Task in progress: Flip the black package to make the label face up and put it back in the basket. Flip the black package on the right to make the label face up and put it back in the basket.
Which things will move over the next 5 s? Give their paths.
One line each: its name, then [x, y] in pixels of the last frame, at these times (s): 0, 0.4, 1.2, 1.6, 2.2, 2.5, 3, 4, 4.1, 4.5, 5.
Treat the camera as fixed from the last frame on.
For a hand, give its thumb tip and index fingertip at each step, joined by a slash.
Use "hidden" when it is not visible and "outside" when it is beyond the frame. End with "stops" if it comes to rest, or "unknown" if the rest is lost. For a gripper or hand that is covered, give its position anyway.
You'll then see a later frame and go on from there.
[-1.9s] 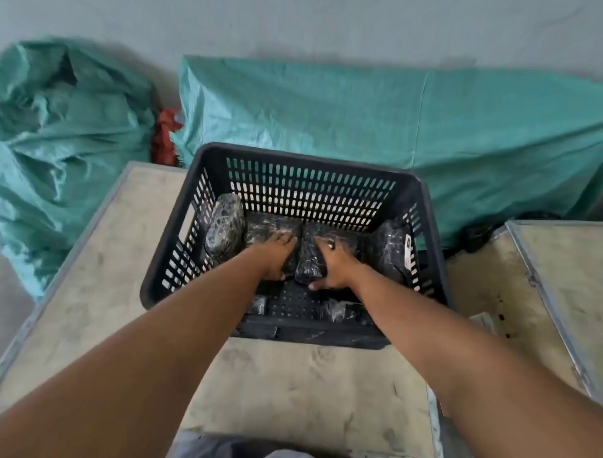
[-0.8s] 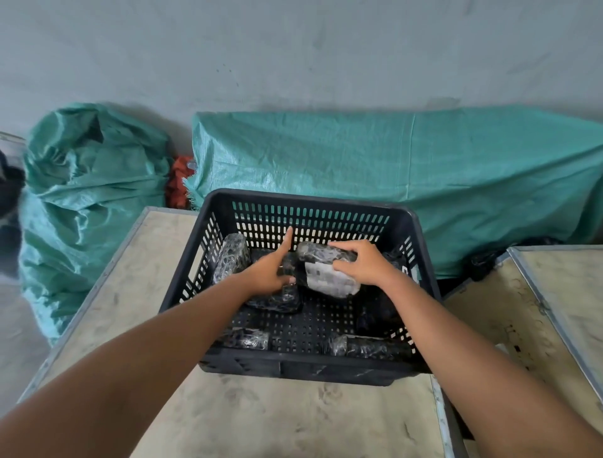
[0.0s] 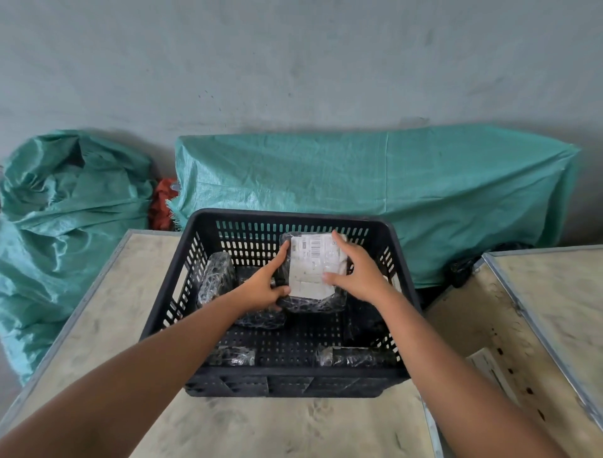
black plastic-wrapped package with white label: [314, 272] [318, 270] [317, 269] [323, 278] [335, 312] stops
black package with red-and-white label: [366, 318] [366, 318] [366, 318] [366, 318] [365, 299] [365, 296] [365, 251] [328, 241] [327, 247] [329, 277] [326, 279]
left hand: [290, 291]/[293, 240] [295, 305]/[297, 261] [293, 313]/[300, 293] [298, 316]/[308, 287] [298, 325]/[314, 302] [303, 324]/[313, 298] [344, 297]/[332, 234] [306, 242]/[309, 210] [307, 246]/[312, 215] [321, 298]/[314, 251] [315, 301]/[306, 265]
right hand: [321, 279]/[334, 234] [319, 304]/[334, 261] [339, 309]/[329, 285] [330, 283]/[333, 262] [346, 308]/[363, 272] [356, 299]/[370, 269] [365, 238]/[379, 226] [334, 272]/[346, 225] [334, 276]/[345, 229] [334, 306]/[346, 260] [327, 306]/[341, 270]

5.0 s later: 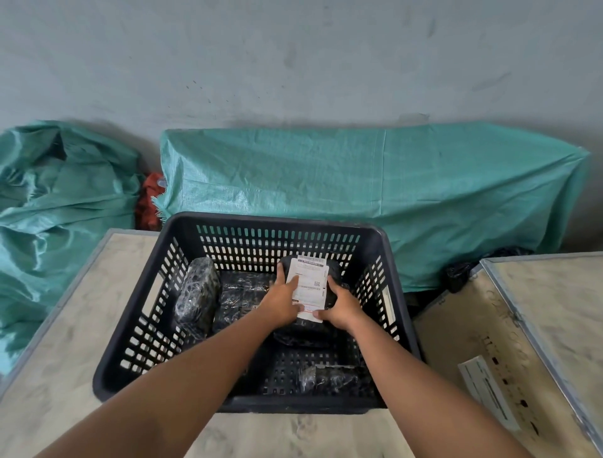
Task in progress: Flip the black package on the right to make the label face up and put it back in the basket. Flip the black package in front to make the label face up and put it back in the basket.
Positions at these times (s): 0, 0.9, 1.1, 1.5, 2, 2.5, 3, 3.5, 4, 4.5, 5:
black package with red-and-white label: [309, 295] [307, 294] [303, 327] stops
large black bubble-wrapped package with white label: [336, 381] [336, 381] [335, 378] [333, 366] [326, 350] [319, 284] [326, 267] [313, 282] [312, 285] stops
left hand: [301, 311]/[294, 272] [312, 332]/[320, 283] [311, 372]/[328, 339] [304, 383]/[325, 345] [302, 341]/[319, 319] [277, 248]/[283, 221] [311, 294]/[307, 238] [301, 306]/[293, 260] [300, 306]/[293, 263] [300, 301]/[286, 261] [172, 279]/[178, 254]
right hand: [314, 317]/[330, 277] [342, 330]/[340, 291] [351, 377]/[337, 351] [355, 360]/[341, 346] [351, 324]/[345, 309] [333, 306]/[336, 279] [336, 284]/[348, 249] [320, 295]/[328, 263] [321, 295]/[329, 266] [324, 297]/[331, 270] [252, 276]/[258, 256]

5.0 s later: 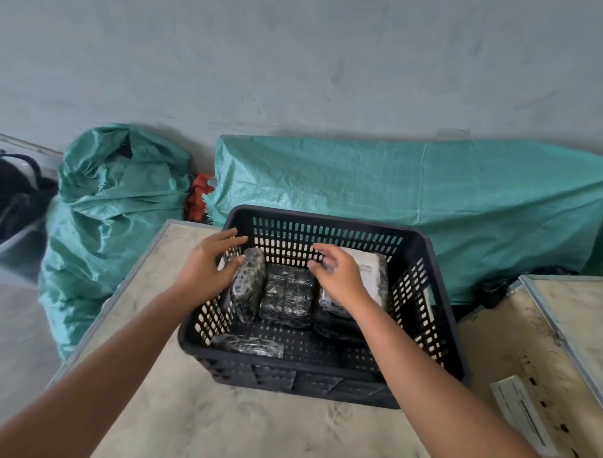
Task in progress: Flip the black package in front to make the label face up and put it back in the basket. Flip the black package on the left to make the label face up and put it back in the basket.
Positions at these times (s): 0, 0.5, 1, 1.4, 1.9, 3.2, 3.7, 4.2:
small black plastic-wrapped package with white label: [288, 296] [285, 290] [285, 289] [277, 280] [304, 270] [284, 271] [290, 284] [290, 290]
left hand: [240, 259]/[246, 238] [220, 270]/[229, 243] [214, 269]/[229, 243] [215, 269]/[230, 243] [242, 270]/[243, 230] [275, 272]/[277, 248] [275, 298]/[273, 266] [271, 301]/[271, 282]
right hand: [308, 263]/[312, 247] [272, 327]/[273, 288] [284, 321]/[272, 287] [278, 275]/[276, 251] [321, 252]/[314, 231] [293, 286]/[304, 257] [297, 290]/[305, 274] [300, 292]/[303, 283]

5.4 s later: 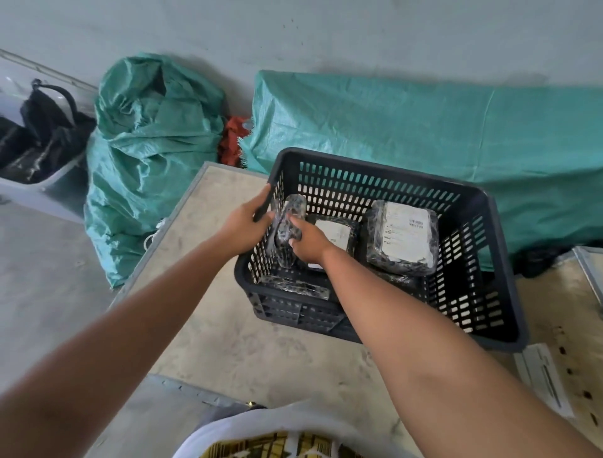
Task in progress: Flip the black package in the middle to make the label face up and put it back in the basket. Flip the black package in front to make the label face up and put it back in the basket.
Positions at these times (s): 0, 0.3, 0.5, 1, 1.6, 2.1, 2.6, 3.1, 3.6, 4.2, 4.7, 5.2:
black bubble-wrapped package with white label: [288, 229] [288, 229] [290, 231] [297, 235] [363, 186] [340, 172] [328, 226] [333, 231] [335, 231] [334, 248] stops
black film-wrapped package with white label: [295, 286] [295, 286] [295, 286] [295, 286] [295, 286] [295, 286] [295, 286] [295, 286] [295, 286] [306, 291] [306, 279] [326, 262]
left hand: [271, 213]/[269, 184] [271, 211]/[273, 184] [271, 211]/[272, 185] [272, 212]/[271, 185] [325, 184]/[335, 166] [322, 185]/[324, 160] [317, 237]/[318, 206] [319, 255]/[314, 213] [320, 245]/[318, 209] [281, 289]/[299, 283] [281, 284]/[305, 260] [305, 250]/[315, 212]
right hand: [295, 241]/[287, 214] [283, 237]/[287, 220] [282, 239]/[293, 221] [306, 230]/[305, 215] [408, 162]/[404, 143] [362, 187]/[367, 156] [331, 244]/[346, 212] [336, 250]/[353, 226] [340, 243]/[350, 222] [325, 300]/[321, 287] [319, 296]/[310, 280] [342, 249]/[334, 240]

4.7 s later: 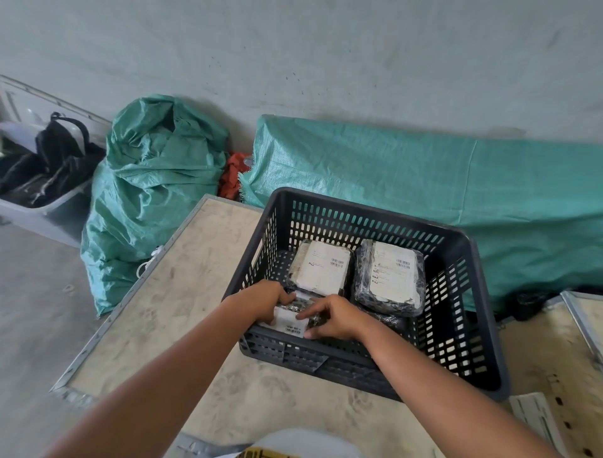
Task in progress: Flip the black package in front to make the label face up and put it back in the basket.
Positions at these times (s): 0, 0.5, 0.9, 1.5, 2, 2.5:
black film-wrapped package with white label: [292, 315] [311, 300] [334, 244] [334, 229] [332, 255] [331, 257]
left hand: [267, 320]/[293, 296] [292, 287]/[303, 249] [308, 257]/[316, 214] [314, 238]/[317, 205] [313, 260]/[317, 233] [316, 270]/[312, 241]
right hand: [304, 334]/[296, 317] [328, 287]/[320, 277] [379, 228]/[373, 213] [349, 252]/[357, 219] [327, 276]/[349, 246] [325, 275]/[346, 253]

